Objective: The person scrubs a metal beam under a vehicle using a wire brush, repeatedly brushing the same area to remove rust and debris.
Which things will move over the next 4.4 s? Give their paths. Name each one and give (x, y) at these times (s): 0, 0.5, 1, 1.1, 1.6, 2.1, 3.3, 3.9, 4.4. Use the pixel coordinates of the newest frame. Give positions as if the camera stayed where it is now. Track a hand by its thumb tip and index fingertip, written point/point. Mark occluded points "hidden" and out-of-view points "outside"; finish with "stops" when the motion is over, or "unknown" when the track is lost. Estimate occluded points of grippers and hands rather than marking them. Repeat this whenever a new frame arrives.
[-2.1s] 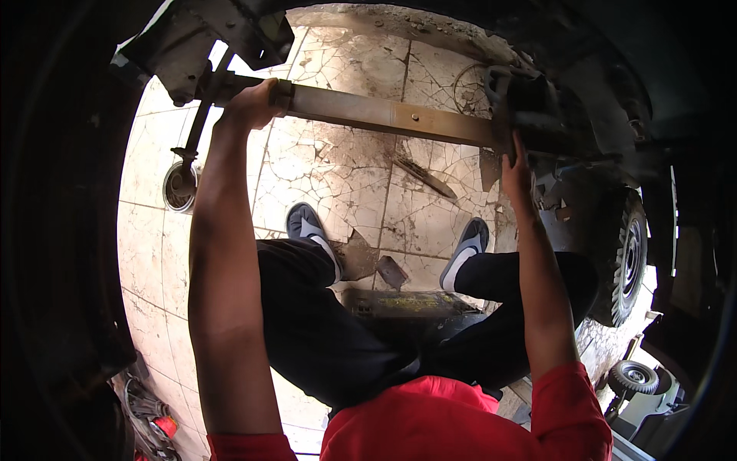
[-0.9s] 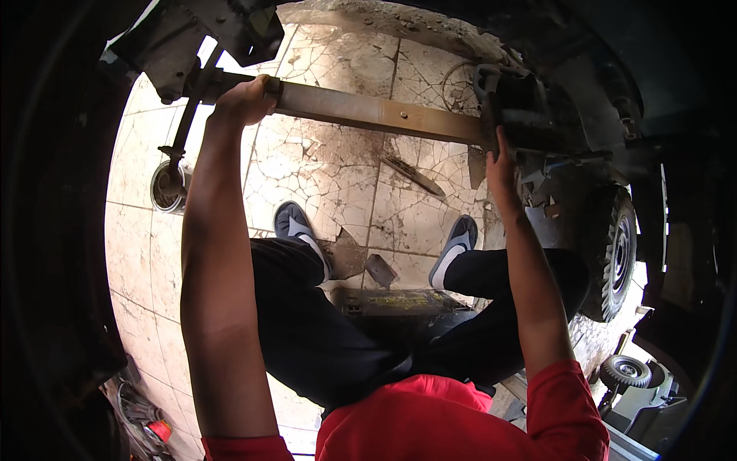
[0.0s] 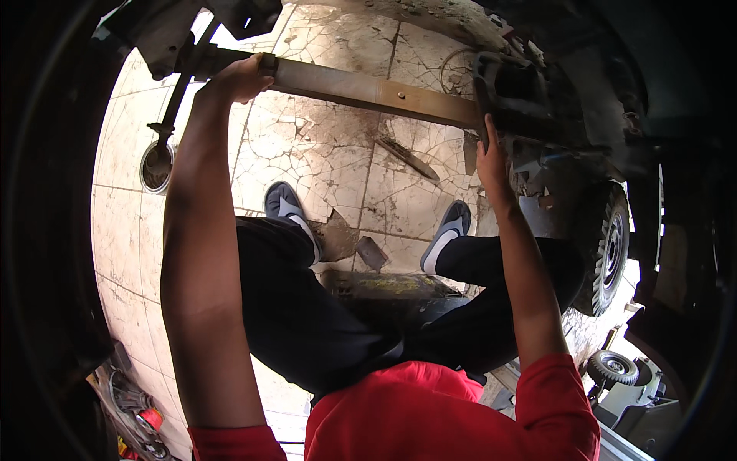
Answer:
dark-handled wire brush: (481, 111) (494, 113) (495, 116) (497, 117) (495, 117) (489, 119) (493, 122) (507, 126) (488, 119)
left hand: (273, 78)/(267, 66) (273, 78)/(269, 56) (272, 80)/(257, 51) (273, 79)/(260, 51) (270, 81)/(263, 54) (269, 77)/(266, 57) (268, 78)/(268, 61) (280, 80)/(275, 51) (273, 77)/(273, 64)
right hand: (485, 142)/(495, 115) (494, 140)/(506, 114) (490, 145)/(502, 117) (491, 146)/(503, 118) (488, 147)/(501, 118) (487, 147)/(499, 119) (489, 146)/(503, 121) (489, 148)/(506, 127) (484, 149)/(497, 123)

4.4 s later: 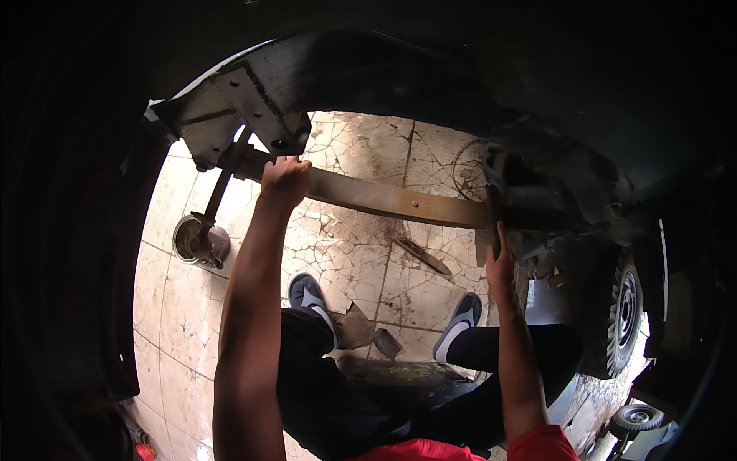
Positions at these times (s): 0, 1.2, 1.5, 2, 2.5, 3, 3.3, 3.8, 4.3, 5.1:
dark-handled wire brush: (495, 219) (506, 217) (498, 218) (502, 219) (494, 217) (487, 219) (485, 219) (477, 215) (486, 217) (488, 210)
left hand: (304, 181)/(305, 168) (293, 177)/(305, 156) (290, 175)/(303, 156) (289, 178)/(303, 154) (297, 181)/(304, 155) (319, 179)/(321, 164) (318, 182)/(319, 167) (320, 185)/(320, 172) (314, 184)/(315, 182) (310, 181)/(311, 171)

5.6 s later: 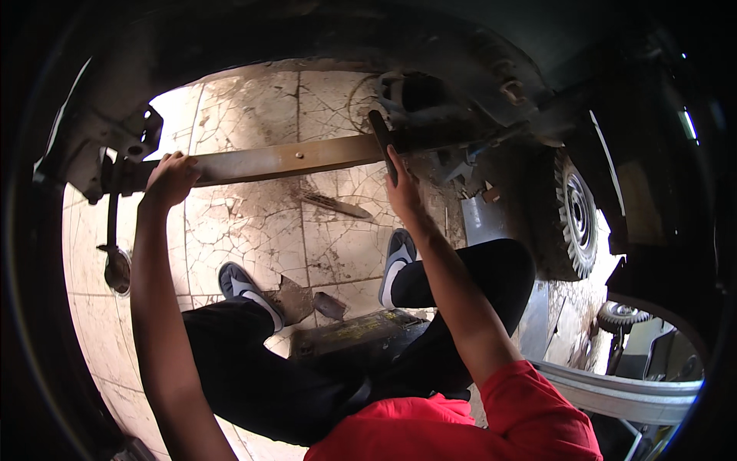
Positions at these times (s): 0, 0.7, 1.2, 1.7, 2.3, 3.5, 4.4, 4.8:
dark-handled wire brush: (385, 145) (400, 139) (393, 139) (375, 147) (378, 144) (395, 133) (384, 137) (396, 135)
right hand: (392, 170)/(400, 141) (397, 167)/(403, 137) (393, 168)/(397, 138) (388, 170)/(388, 141) (383, 172)/(386, 143) (392, 165)/(396, 136) stops

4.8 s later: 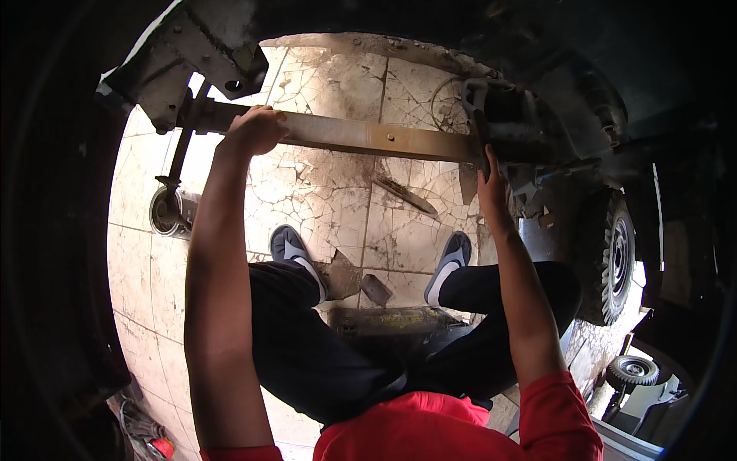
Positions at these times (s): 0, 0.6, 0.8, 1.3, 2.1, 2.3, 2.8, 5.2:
dark-handled wire brush: (483, 143) (480, 142) (470, 144) (471, 147) (469, 133) (468, 129) (466, 138) (479, 147)
left hand: (283, 132)/(281, 120) (284, 131)/(280, 120) (282, 132)/(280, 120) (282, 129)/(281, 121) (572, 143)/(604, 124) (587, 139)/(616, 132) (598, 146)/(606, 128) (256, 145)/(255, 107)

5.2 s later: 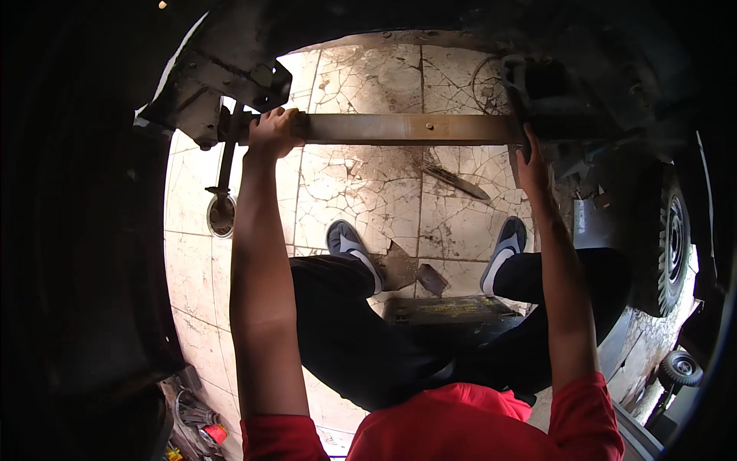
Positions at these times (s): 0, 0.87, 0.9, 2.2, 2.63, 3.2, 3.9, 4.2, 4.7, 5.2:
dark-handled wire brush: (521, 123) (480, 128) (470, 132) (444, 130) (480, 116) (455, 116) (448, 152) (508, 131) (469, 140) (471, 119)
left hand: (301, 144)/(295, 110) (298, 138)/(297, 105) (295, 141)/(294, 108) (296, 139)/(295, 98) (293, 141)/(292, 103) (296, 136)/(295, 105) (310, 129)/(304, 95) (371, 120)/(366, 89) (409, 175)/(394, 159) (432, 192)/(421, 177)
right hand: (514, 148)/(522, 121) (503, 152)/(510, 125) (493, 158)/(495, 128) (459, 157)/(458, 127) (463, 150)/(469, 121) (444, 153)/(447, 122) (468, 176)/(465, 141) (502, 160)/(510, 131) (482, 165)/(484, 136) (476, 152)/(480, 122)

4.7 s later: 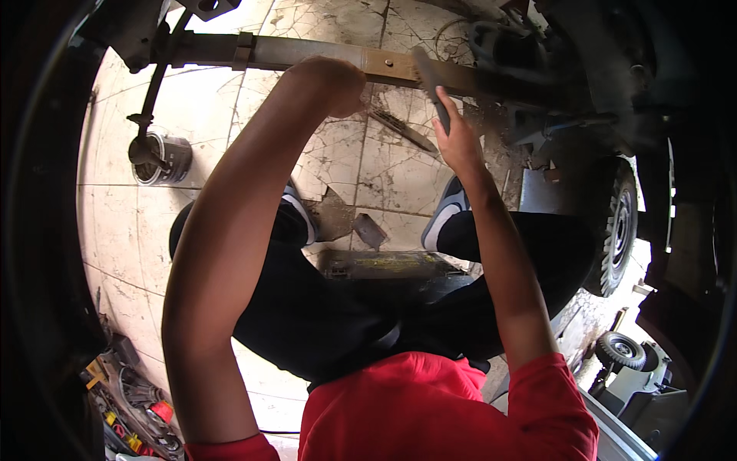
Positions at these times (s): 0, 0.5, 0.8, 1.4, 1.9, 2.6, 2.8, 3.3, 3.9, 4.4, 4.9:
dark-handled wire brush: (435, 88) (441, 67) (438, 70) (379, 163) (411, 165) stops
piece of sandpaper: (370, 230) (370, 230) (370, 230) (370, 230) (369, 229) (369, 127) (372, 119) (438, 87) (413, 71) (415, 64) (429, 77)
left hand: (366, 108)/(350, 90) (391, 130)/(379, 113) (387, 125)/(375, 113) (361, 81)/(347, 74) (371, 92)/(360, 86) (377, 110)/(368, 91) (370, 98)/(372, 83) (383, 67)/(372, 44) (393, 56)/(381, 39) outside (326, 49)/(317, 37)
right hand: (446, 116)/(453, 85) (441, 101)/(452, 72) (440, 101)/(450, 70) (397, 188)/(398, 156) (376, 232)/(376, 226) (384, 134)/(387, 121) (372, 143)/(386, 110) (436, 102)/(441, 91) (438, 85)/(441, 64) (430, 83)/(434, 67) (441, 98)/(444, 77)

